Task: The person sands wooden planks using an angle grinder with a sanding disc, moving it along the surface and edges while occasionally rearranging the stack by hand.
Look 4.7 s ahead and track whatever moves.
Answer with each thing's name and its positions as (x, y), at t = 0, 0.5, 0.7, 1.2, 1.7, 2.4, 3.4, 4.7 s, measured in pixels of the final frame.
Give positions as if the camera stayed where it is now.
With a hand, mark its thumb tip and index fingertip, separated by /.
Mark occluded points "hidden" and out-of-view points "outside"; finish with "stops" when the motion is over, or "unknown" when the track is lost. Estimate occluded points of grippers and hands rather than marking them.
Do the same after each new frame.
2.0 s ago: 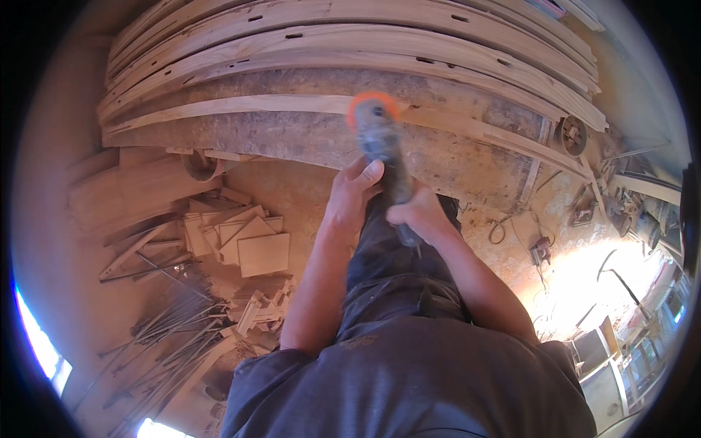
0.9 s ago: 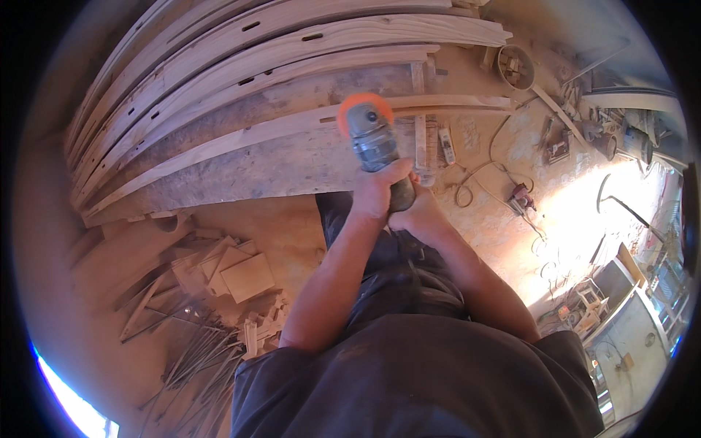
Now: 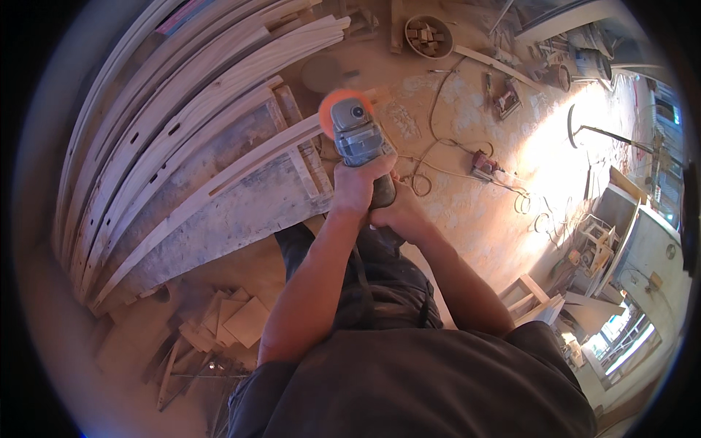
angle grinder with orange sanding disc: (363, 148) (368, 151) (400, 150) (285, 180) (181, 244) (161, 262) (126, 323) (118, 302)
long slotted wooden plank: (208, 191) (208, 191) (208, 191) (208, 191) (208, 191) (208, 191) (182, 193) (195, 189)
left hand: (394, 157)/(389, 159) (401, 167)/(394, 166) (417, 157)/(410, 156) (307, 190)/(308, 192) (186, 240)/(193, 239) (162, 260)/(169, 255) (122, 318)/(124, 314) (115, 303)/(118, 299)
right hand: (373, 214)/(375, 192) (374, 220)/(374, 198) (392, 211)/(390, 193) (309, 244)/(310, 223) (212, 278)/(212, 269) (186, 294)/(186, 286) (131, 263)/(124, 256) (124, 312)/(125, 295)

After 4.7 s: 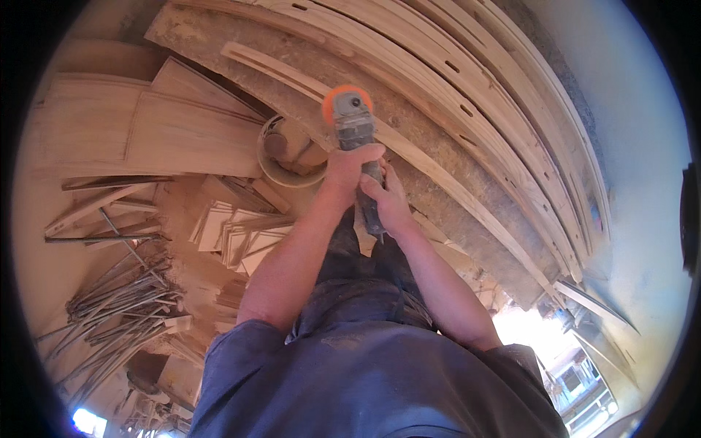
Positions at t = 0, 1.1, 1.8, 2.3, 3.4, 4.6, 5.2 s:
angle grinder with orange sanding disc: (359, 148) (253, 79) (385, 185) (435, 240) (321, 292) (340, 338) (336, 337)
long slotted wooden plank: (433, 170) (433, 170) (433, 170) (433, 170) (458, 184) (528, 99) (523, 75)
left hand: (381, 155)/(383, 157) (260, 62)/(267, 68) (403, 194)/(400, 196) (446, 242)/(445, 246) (315, 270)/(306, 262) (326, 333)/(324, 329) (320, 332)/(318, 329)
right hand: (367, 181)/(377, 161) (258, 92)/(270, 84) (386, 219)/(391, 201) (470, 266)/(484, 254) (494, 229)/(503, 214) (573, 150)/(571, 125) (551, 104)/(550, 85)

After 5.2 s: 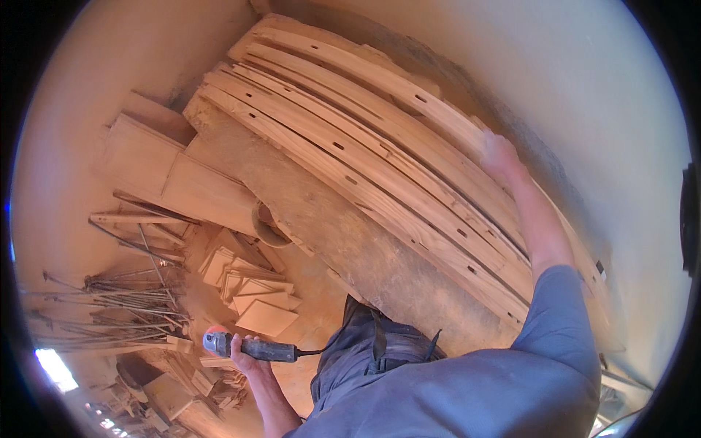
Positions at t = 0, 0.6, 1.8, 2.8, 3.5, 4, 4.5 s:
angle grinder with orange sanding disc: (248, 347) (246, 349) (256, 342) (260, 325) stops
long slotted wooden plank: (471, 137) (479, 136) (527, 126) stops
long slotted wooden plank: (422, 140) (422, 140) (463, 172) (471, 171) (471, 170) (444, 158) (402, 241)
left hand: (235, 336)/(238, 336) (232, 336)/(236, 337) (240, 329)/(244, 331) (247, 312)/(247, 311) (247, 307)/(252, 309) (253, 313)/(257, 315) (246, 315)/(248, 313)
right hand: (487, 156)/(486, 136) (494, 148)/(490, 132) (497, 216)/(501, 185) (481, 217)/(496, 206) (494, 207)/(502, 190) (503, 231)/(504, 209) (445, 333)/(446, 289)

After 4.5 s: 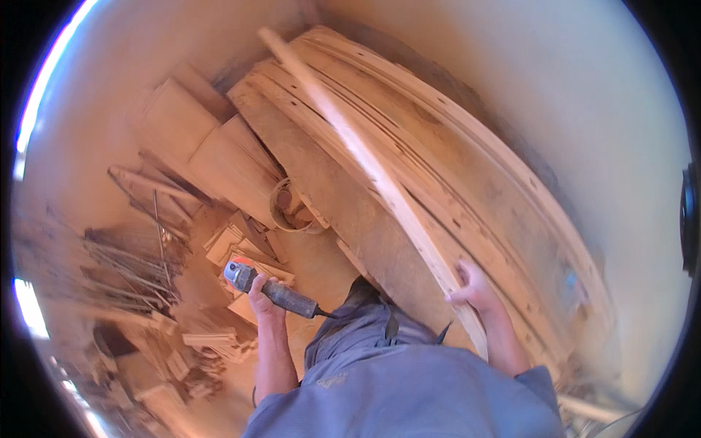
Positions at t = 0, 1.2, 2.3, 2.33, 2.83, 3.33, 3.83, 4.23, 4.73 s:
angle grinder with orange sanding disc: (268, 288) (285, 282) (492, 437) outside (507, 431) (507, 427) (506, 428) (503, 433) (507, 424)
long slotted wooden plank: (411, 224) (414, 270) (460, 328) (460, 329) (461, 341) (462, 343) (462, 344) (463, 339) (458, 335)
left hand: (261, 277)/(263, 278) (287, 269)/(290, 270) (475, 366)/(488, 352) (477, 366)/(491, 352) (482, 375)/(496, 367) (481, 376)/(495, 370) (482, 376)/(495, 371) (482, 371)/(498, 363) (478, 371)/(493, 360)
right hand: (446, 299)/(447, 266) (423, 300)/(435, 286) (484, 437)/(488, 433) outside/(489, 434) (502, 432)/(504, 427) (502, 428)/(502, 425) (502, 429)/(503, 424) (498, 435)/(499, 430) (498, 430)/(503, 422)

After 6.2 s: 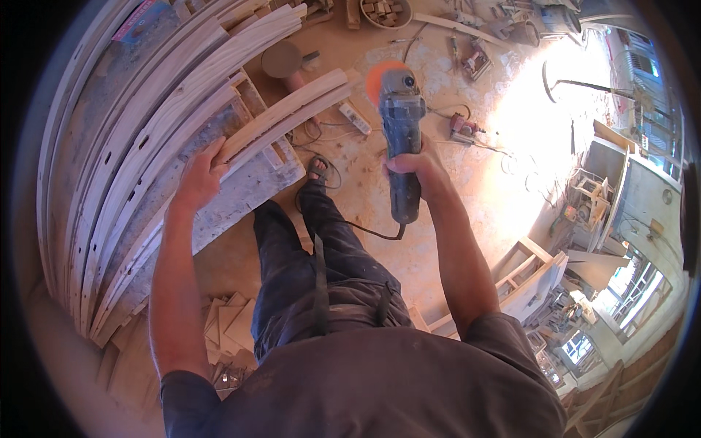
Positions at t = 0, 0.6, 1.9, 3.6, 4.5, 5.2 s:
angle grinder with orange sanding disc: (402, 140) (409, 137) (397, 125) (451, 262) (423, 282) (388, 336)
long slotted wooden plank: (173, 208) (171, 220) (175, 216) (181, 284) (88, 388) (156, 214)
left hand: (223, 165)/(221, 138) (229, 172)/(228, 152) (226, 189)/(223, 152) (140, 411)/(135, 407) (121, 391)/(98, 387) (126, 281)/(119, 262)
right hand: (395, 162)/(390, 142) (400, 157)/(398, 138) (399, 154)/(388, 134) (454, 268)/(450, 247) (418, 292)/(419, 269) (376, 348)/(390, 319)

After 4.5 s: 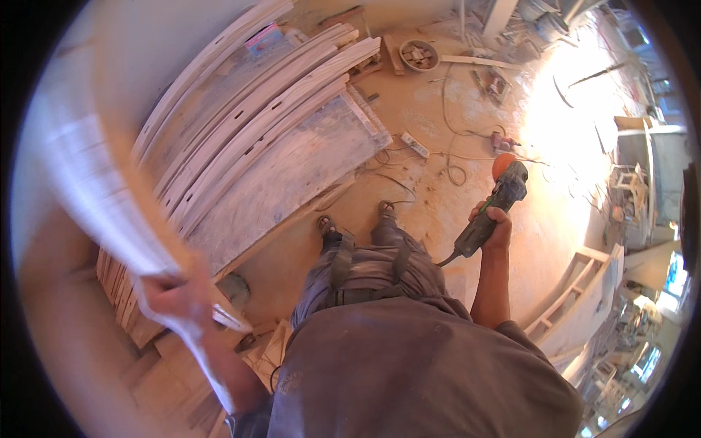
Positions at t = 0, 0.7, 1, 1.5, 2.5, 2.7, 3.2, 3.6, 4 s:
angle grinder with orange sanding disc: (492, 206) (476, 232) (472, 201) (467, 116) (443, 111) (435, 111) (457, 120) (461, 125) (447, 116)
long slotted wooden plank: (142, 235) (249, 200) (241, 199) (278, 172) (277, 192) (276, 191) (271, 197) (281, 177) (278, 185)
left hand: (186, 257)/(155, 247) (201, 257)/(199, 238) (215, 251)/(206, 235) (311, 162)/(305, 141) (307, 181)/(296, 167) (307, 181)/(296, 166) (301, 188)/(295, 170) (317, 173)/(312, 149) (323, 171)/(315, 151)
right hand: (490, 211)/(487, 200) (468, 241)/(474, 222) (474, 217)/(476, 198) (465, 128)/(459, 122) (439, 117)/(436, 115) (434, 119)/(430, 116) (458, 129)/(452, 126) (464, 136)/(456, 133) (448, 126)/(441, 123)

